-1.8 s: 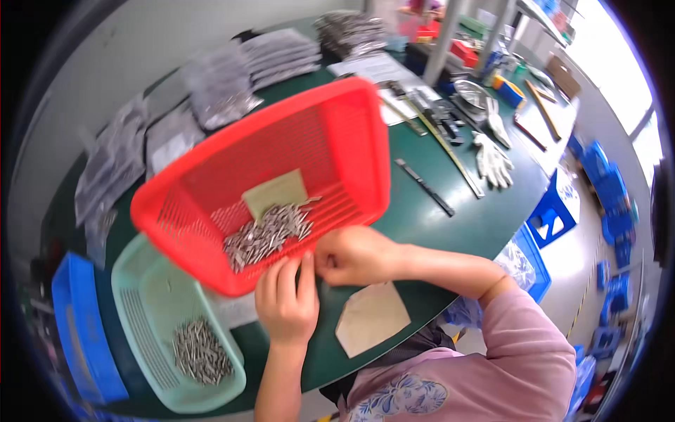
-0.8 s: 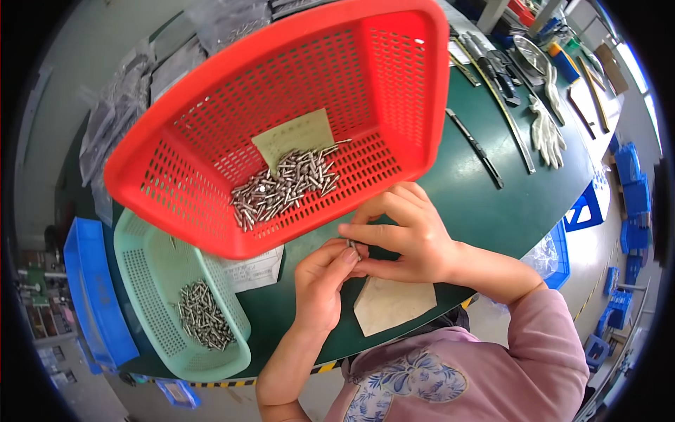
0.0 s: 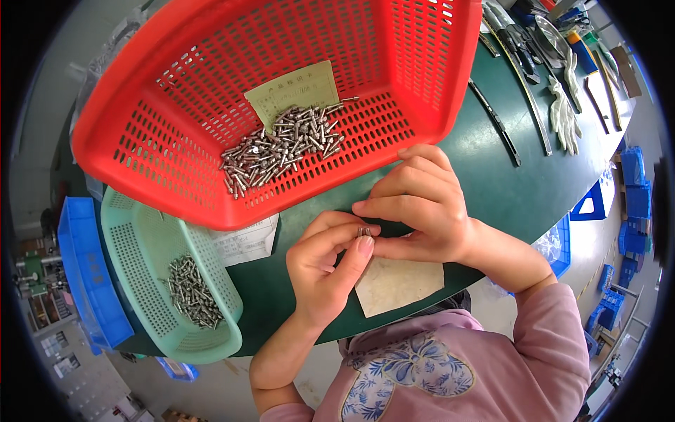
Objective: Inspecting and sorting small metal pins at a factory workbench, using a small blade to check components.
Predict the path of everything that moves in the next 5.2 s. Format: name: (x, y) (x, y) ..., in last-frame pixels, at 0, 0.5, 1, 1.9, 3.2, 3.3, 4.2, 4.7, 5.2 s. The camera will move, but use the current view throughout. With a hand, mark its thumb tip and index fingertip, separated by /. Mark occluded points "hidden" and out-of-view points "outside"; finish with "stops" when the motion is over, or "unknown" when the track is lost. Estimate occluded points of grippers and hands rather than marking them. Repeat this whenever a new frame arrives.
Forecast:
pair of small metal pins: (365, 231) (370, 232) (369, 250) (359, 241) (369, 237) (369, 236) (365, 231) (365, 239) (376, 229)
left hand: (367, 242)/(372, 228) (345, 241)/(364, 223) (356, 238)/(363, 232) (367, 253)/(361, 242) (352, 240)/(349, 233) (352, 239)/(350, 233) (350, 258)/(381, 238) (351, 269)/(375, 250) (363, 259)/(383, 242)
right hand: (372, 233)/(365, 207) (365, 244)/(359, 208) (368, 268)/(360, 231) (371, 236)/(363, 218) (374, 253)/(362, 221) (374, 253)/(362, 221) (378, 240)/(368, 216) (372, 244)/(364, 222) (385, 239)/(377, 211)

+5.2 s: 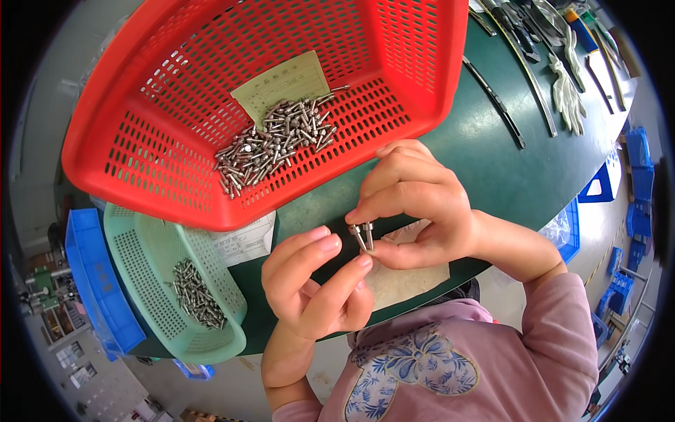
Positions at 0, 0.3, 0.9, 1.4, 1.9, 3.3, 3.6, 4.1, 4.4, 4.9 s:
pair of small metal pins: hidden hidden hidden hidden (330, 151) (354, 256) (354, 261) (351, 256) stops
left hand: (352, 267)/(369, 251) (375, 239)/(354, 226) (195, 321)/(177, 313) (301, 213)/(293, 204) (301, 218)/(292, 209) (343, 256)/(349, 253) (344, 256)/(351, 254) (329, 248)/(345, 252) (331, 249)/(348, 257) (329, 248)/(347, 258)
right hand: (375, 244)/(362, 219) (377, 257)/(361, 227) (368, 200)/(353, 186) (332, 149)/(339, 130) (333, 161)/(348, 147) (355, 269)/(344, 242) (351, 273)/(338, 244) (351, 270)/(339, 237) (350, 278)/(341, 240) (349, 279)/(340, 241)

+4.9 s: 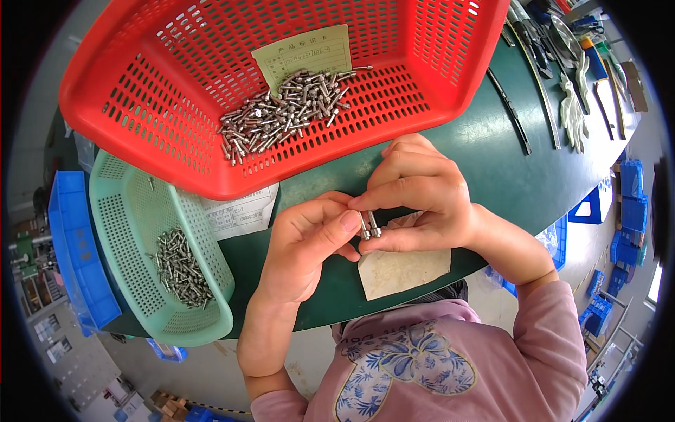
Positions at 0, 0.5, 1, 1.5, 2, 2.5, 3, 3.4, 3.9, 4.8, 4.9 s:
pair of small metal pins: (370, 225) (371, 225) (368, 222) (368, 226) (368, 230) (380, 248) (167, 288) hidden hidden hidden hidden
left hand: (347, 214)/(363, 227) (349, 214)/(365, 228) (368, 240)/(370, 227) (371, 241)/(369, 224) (374, 240)/(372, 223) (361, 232)/(382, 226) (175, 283)/(162, 273) (305, 226)/(287, 203) (312, 178)/(307, 168) (337, 195)/(359, 184) (344, 193)/(355, 191)
right hand: (363, 250)/(361, 207) (366, 247)/(362, 206) (368, 226)/(360, 195) (368, 223)/(361, 192) (368, 220)/(361, 188) (377, 212)/(373, 154) (355, 111)/(361, 100) (355, 108)/(363, 100) (344, 120)/(337, 111) (366, 192)/(359, 179) (367, 192)/(359, 180)

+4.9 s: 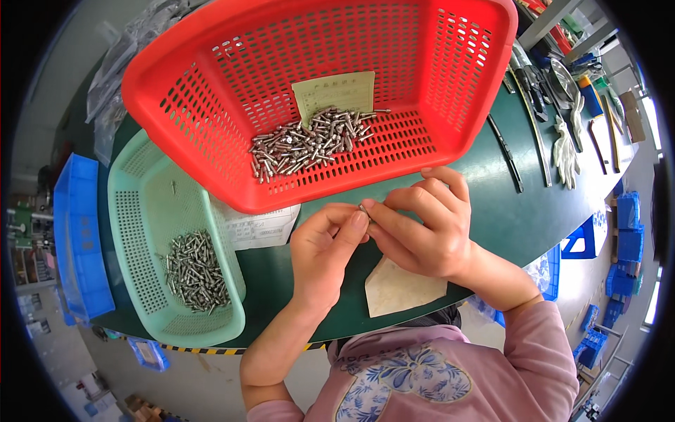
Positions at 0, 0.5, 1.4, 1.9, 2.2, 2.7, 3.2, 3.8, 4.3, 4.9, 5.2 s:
pair of small metal pins: (363, 210) (374, 225) (376, 235) (377, 237) (376, 235) (374, 237) (375, 240) (381, 257) (381, 256) (174, 288) hidden
left hand: (359, 218)/(369, 217) (366, 226)/(373, 229) (353, 230)/(375, 237) (353, 233)/(375, 237) (353, 235)/(377, 230) (371, 253)/(378, 240) (373, 255)/(378, 240) (379, 260)/(388, 238) (378, 257)/(385, 237) (183, 292)/(167, 276) (203, 286)/(181, 265)
right hand: (378, 219)/(375, 207) (374, 241)/(369, 208) (367, 250)/(377, 215) (365, 253)/(376, 215) (369, 246)/(376, 213) (369, 241)/(372, 210) (371, 239)/(375, 204) (381, 231)/(382, 194) (379, 230)/(380, 191) (377, 151)/(374, 136) (368, 137)/(374, 129)

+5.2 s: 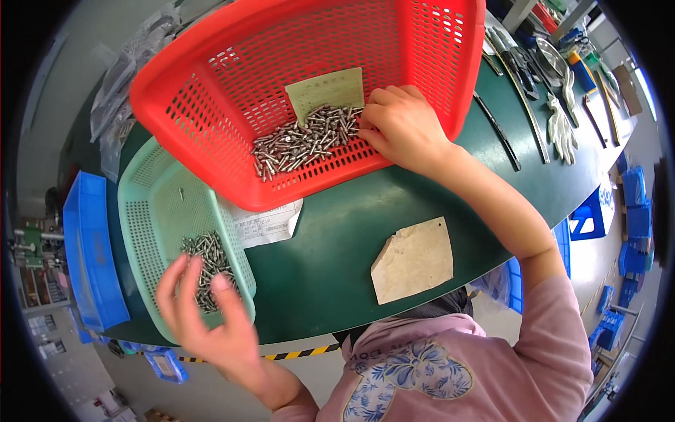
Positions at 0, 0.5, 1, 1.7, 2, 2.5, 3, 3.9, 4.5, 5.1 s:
pair of small metal pins: hidden hidden (382, 199) (383, 210) (385, 217) (386, 222) stops
left hand: (216, 278)/(194, 258) (353, 185)/(345, 159) (376, 210)/(376, 201) (378, 223)/(386, 217) (362, 217)/(381, 212) (365, 219)/(381, 223) (364, 220)/(382, 223) (385, 239)/(385, 226) (388, 240)/(385, 226) (390, 240)/(381, 232)
right hand: (367, 131)/(372, 123) (377, 146)/(379, 138) (402, 192)/(393, 184) (383, 222)/(369, 192) (376, 232)/(371, 191) (373, 243)/(373, 199) (373, 245)/(373, 201) (380, 230)/(375, 197) stops

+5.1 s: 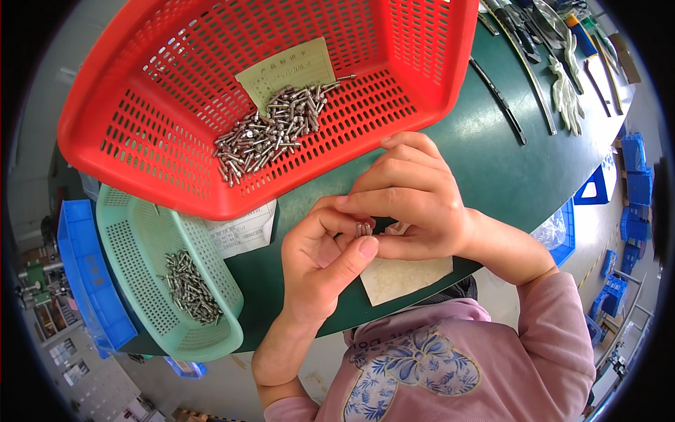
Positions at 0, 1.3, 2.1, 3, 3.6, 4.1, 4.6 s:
pair of small metal pins: (364, 229) (304, 209) hidden hidden hidden (456, 180) (332, 196)
blue utility knife: hidden hidden hidden (568, 8) hidden (465, 93) (465, 93)
left hand: (370, 246)/(360, 236) (303, 214)/(308, 208) (366, 267)/(365, 262) (471, 190)/(477, 185) (476, 177)/(479, 171) (464, 184)/(467, 175) (343, 197)/(343, 186)
right hand: (362, 234)/(349, 204) (433, 178)/(453, 189) (536, 93)/(533, 86) outside unknown

